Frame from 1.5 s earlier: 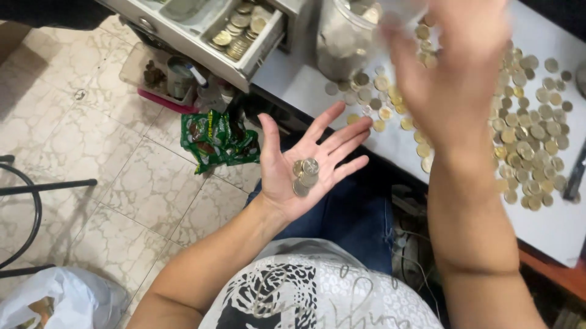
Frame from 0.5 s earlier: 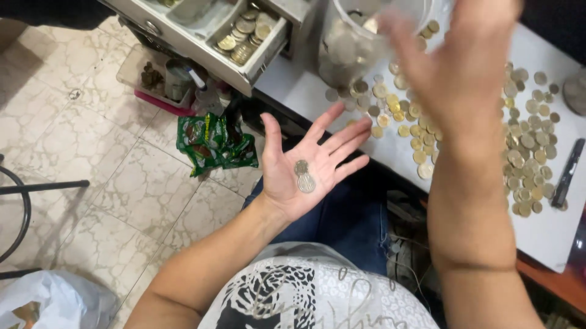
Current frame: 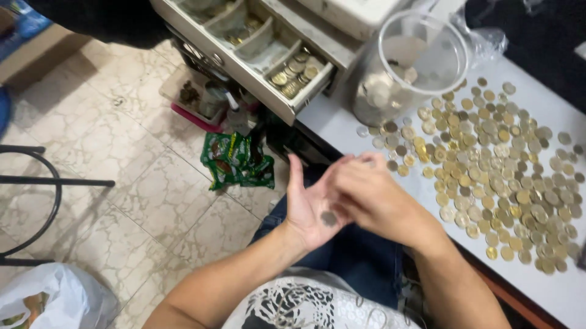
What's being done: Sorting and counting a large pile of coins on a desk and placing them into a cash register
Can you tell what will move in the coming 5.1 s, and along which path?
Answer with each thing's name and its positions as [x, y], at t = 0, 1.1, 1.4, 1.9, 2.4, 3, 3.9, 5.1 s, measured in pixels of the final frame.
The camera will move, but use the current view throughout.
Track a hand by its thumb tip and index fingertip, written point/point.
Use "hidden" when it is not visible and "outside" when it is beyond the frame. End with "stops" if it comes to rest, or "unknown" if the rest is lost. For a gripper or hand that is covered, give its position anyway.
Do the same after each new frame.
left hand: [288, 155]/[349, 157] [312, 108]/[304, 121] [344, 136]/[340, 132] [363, 138]/[365, 135] [399, 214]/[390, 150] [405, 204]/[387, 143] [427, 239]/[432, 172] [407, 221]/[409, 232]
right hand: [337, 198]/[342, 201] [397, 197]/[400, 192] [560, 271]/[555, 261] outside outside [548, 262]/[549, 253] [439, 239]/[460, 219] [426, 233]/[456, 206]

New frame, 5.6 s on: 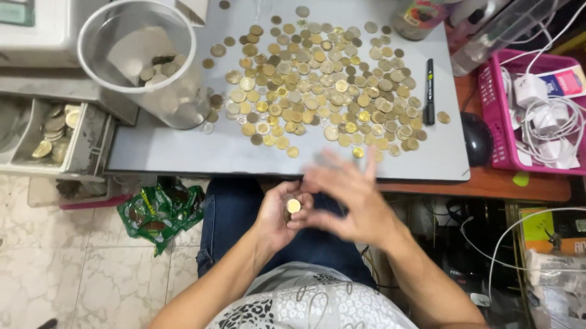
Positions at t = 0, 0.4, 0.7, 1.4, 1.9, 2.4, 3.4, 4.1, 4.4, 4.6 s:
handful of brass coins: [293, 207] [290, 207] [283, 208] [263, 208] [248, 210] [235, 211] [231, 210] [231, 210] [236, 214] [229, 214]
left hand: [297, 183]/[313, 189] [296, 183]/[313, 189] [291, 183]/[306, 191] [266, 182]/[282, 187] [253, 183]/[267, 189] [235, 183]/[251, 187] [230, 182]/[248, 186] [230, 182]/[249, 185] [236, 184]/[254, 190] [230, 186]/[248, 192]
right hand: [303, 215]/[307, 171] [306, 188]/[309, 151] [293, 151]/[300, 116] [260, 185]/[262, 153] [226, 162]/[224, 124] [216, 146]/[228, 117] [215, 150]/[211, 99] [223, 170]/[219, 136] [227, 170]/[216, 127] [233, 141]/[234, 106]

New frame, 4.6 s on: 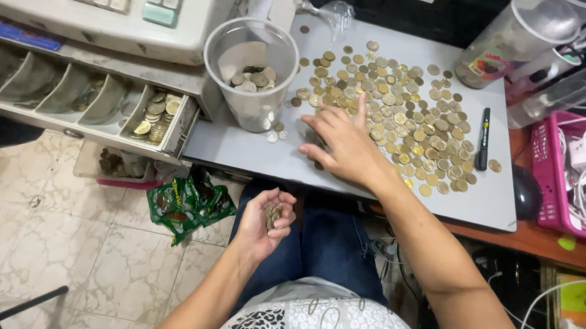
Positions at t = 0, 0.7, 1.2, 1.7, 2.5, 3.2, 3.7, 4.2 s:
left hand: [278, 190]/[294, 198] [280, 187]/[298, 193] [268, 187]/[269, 204] [28, 45]/[67, 91] outside outside outside/[6, 121] [17, 73]/[58, 103]
right hand: [298, 148]/[303, 117] [295, 158]/[295, 142] [303, 229]/[288, 213] [339, 210]/[330, 197] [105, 155]/[137, 110] [90, 146]/[127, 123] [50, 118]/[96, 120] [24, 77]/[57, 82]

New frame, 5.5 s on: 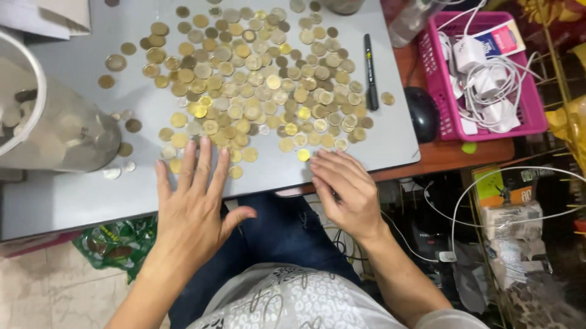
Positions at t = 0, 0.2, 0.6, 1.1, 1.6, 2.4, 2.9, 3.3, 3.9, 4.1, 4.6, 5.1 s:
handful of two-tone coins: hidden hidden hidden [249, 230] [257, 228] [279, 230] [282, 222] [286, 222] stops
left hand: [257, 214]/[226, 149] [260, 202]/[227, 141] [286, 205]/[305, 215] [257, 196]/[274, 205] [264, 200]/[280, 213] [291, 198]/[306, 211] [293, 198]/[307, 208] [295, 197]/[311, 207] [295, 197]/[314, 203] [295, 197]/[318, 203] [295, 195]/[319, 199] [294, 198]/[316, 204]
right hand: [313, 177]/[309, 168] [330, 172]/[336, 153] [327, 185]/[323, 179] [288, 195]/[297, 154] [298, 209]/[306, 173] [319, 177]/[321, 158] [311, 182]/[324, 143] [302, 224]/[300, 196] [305, 184]/[313, 136] [316, 206]/[312, 174] [307, 202]/[304, 164] [304, 145]/[316, 112]

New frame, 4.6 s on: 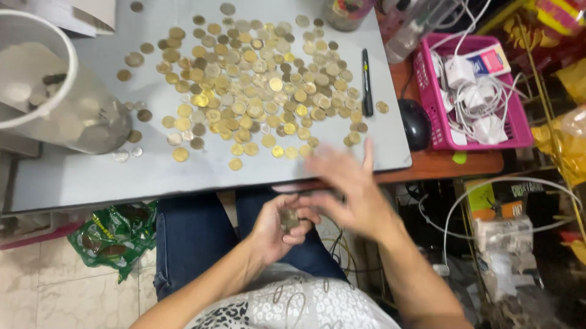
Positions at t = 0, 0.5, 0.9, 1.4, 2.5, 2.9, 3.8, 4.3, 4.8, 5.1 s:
black marker pen: [366, 82] [366, 82] [366, 82] [366, 82] [366, 82] [366, 82] [366, 82] [374, 82] [363, 59] [363, 59]
left hand: [296, 194]/[319, 200] [294, 197]/[315, 204] [296, 197]/[317, 204] [300, 197]/[319, 203] [297, 195]/[326, 197] [299, 197]/[322, 202] [303, 201]/[320, 208] [301, 204]/[317, 212] stops
right hand: [308, 196]/[307, 160] [308, 144]/[321, 115] [315, 148]/[330, 125] [311, 204]/[309, 195] [335, 130]/[332, 102] [332, 145]/[323, 138] [327, 184]/[328, 152] [355, 144]/[357, 123] [340, 141]/[347, 116] [333, 132]/[342, 103]

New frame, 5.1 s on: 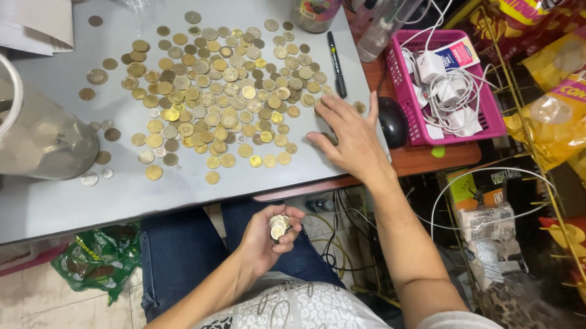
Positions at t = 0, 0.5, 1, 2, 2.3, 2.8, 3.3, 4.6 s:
handful of two-tone coins: [279, 227] [294, 217] [290, 218] [283, 219] [283, 218] [282, 220] stops
left hand: [285, 209]/[300, 216] [299, 196]/[322, 197] [295, 196]/[311, 200] [287, 198]/[308, 201] [287, 199]/[307, 202] [285, 198]/[305, 205] [285, 200]/[302, 208] [281, 198]/[303, 203]
right hand: [310, 136]/[317, 106] [306, 181]/[300, 157] [313, 129]/[318, 96] [318, 119]/[317, 99] [319, 121]/[320, 108] [331, 126]/[328, 121] [314, 112]/[322, 96] [307, 129]/[308, 110]

